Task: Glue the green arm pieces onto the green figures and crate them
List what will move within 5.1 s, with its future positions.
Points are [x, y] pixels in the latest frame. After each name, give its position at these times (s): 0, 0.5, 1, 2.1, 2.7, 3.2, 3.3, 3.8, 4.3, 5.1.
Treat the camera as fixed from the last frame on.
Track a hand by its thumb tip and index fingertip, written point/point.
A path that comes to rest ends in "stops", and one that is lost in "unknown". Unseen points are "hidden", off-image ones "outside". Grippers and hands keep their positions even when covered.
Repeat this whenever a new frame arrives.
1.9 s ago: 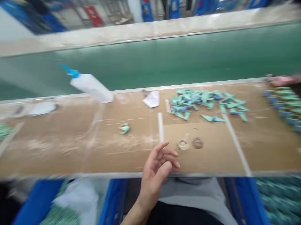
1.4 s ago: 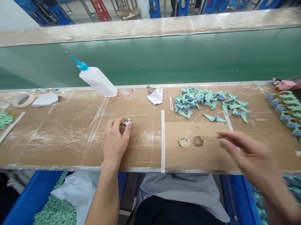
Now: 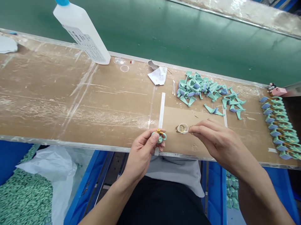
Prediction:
green figure with yellow ring: [161, 136] [168, 139] [178, 141] [184, 143] [185, 143] [185, 144] [184, 144] [184, 144] stops
white cotton swab: [187, 131] [189, 131] [198, 138] [202, 140] [202, 141] [203, 142] [204, 143] [204, 142] [206, 142] [207, 146]
left hand: [161, 133]/[165, 133] [172, 138]/[174, 137] [182, 144]/[183, 141] [185, 145]/[187, 146] [186, 145]/[186, 146] [186, 146]/[187, 147] [186, 146]/[186, 147] [185, 146]/[187, 146] [185, 147]/[189, 145] [184, 150]/[189, 144]
right hand: [197, 133]/[190, 137] [198, 133]/[190, 137] [202, 137]/[198, 139] [203, 138]/[203, 145] [204, 140]/[202, 146] [204, 142]/[202, 149] [205, 142]/[203, 150] [205, 142]/[203, 148] [209, 141]/[206, 148] [206, 144]/[207, 153]

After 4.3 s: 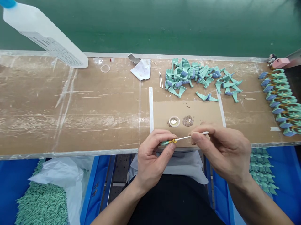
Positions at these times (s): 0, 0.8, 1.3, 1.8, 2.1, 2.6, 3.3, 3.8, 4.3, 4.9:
white cotton swab: [191, 136] [191, 140] [191, 140] [191, 138] [201, 136] [181, 118] [175, 115] stops
green and blue arm piece: [212, 98] [212, 98] [212, 98] [212, 98] [212, 98] [212, 98] [210, 96] [215, 108] [218, 121] [184, 151]
left hand: [174, 143]/[177, 140] [173, 145]/[176, 140] [174, 145]/[176, 140] [176, 146]/[179, 142] [173, 145]/[175, 141] [169, 145]/[170, 143] [168, 141]/[169, 141] [169, 143]/[171, 141] [172, 144]/[174, 141] [172, 144]/[176, 141]
right hand: [195, 134]/[193, 142] [193, 138]/[193, 147] [193, 137]/[193, 146] [192, 136]/[192, 144] [202, 133]/[201, 141] [182, 116]/[185, 124] [207, 99]/[207, 97] [209, 112]/[212, 104] [215, 123]/[216, 116] [182, 144]/[187, 144]

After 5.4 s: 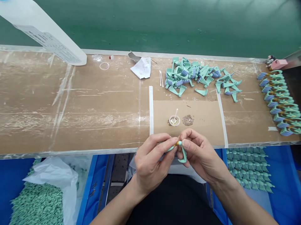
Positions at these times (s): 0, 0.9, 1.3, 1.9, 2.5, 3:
green figure with yellow ring: [173, 146] [179, 147] [179, 148] [173, 146] [168, 150] [164, 150]
green and blue arm piece: [183, 153] [187, 157] [187, 158] [183, 154] [174, 159] [152, 172]
left hand: [173, 146]/[179, 142] [174, 148]/[183, 146] [174, 148]/[184, 145] [174, 147]/[181, 143] [181, 164]/[177, 150] [158, 147]/[168, 141]
right hand: [182, 141]/[184, 146] [183, 144]/[183, 144] [182, 143]/[183, 144] [181, 143]/[182, 142] [180, 163]/[183, 155] [183, 166]/[184, 155]

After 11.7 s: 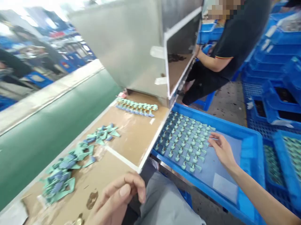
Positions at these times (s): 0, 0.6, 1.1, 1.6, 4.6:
bunch of assembled green figures: [135, 108] [134, 110] [132, 110] [135, 111] [135, 135]
left hand: [128, 182]/[141, 196] [119, 105]/[122, 104] [111, 109]/[117, 106] [123, 105]/[129, 101] [135, 113]/[132, 113]
right hand: [207, 136]/[209, 133] [148, 108]/[145, 103] [147, 109]/[146, 104] [144, 109]/[146, 105] [137, 131]/[140, 127]

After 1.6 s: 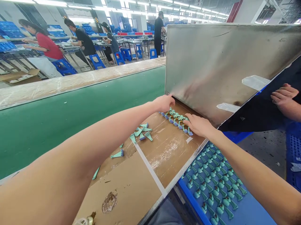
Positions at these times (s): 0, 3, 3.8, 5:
bunch of assembled green figures: [177, 121] [180, 149] outside outside
left hand: [167, 110]/[173, 108] [183, 124]/[178, 122] [272, 212]/[260, 205] unknown
right hand: [184, 121]/[185, 118] [175, 142]/[176, 138] outside [262, 190]/[266, 189]

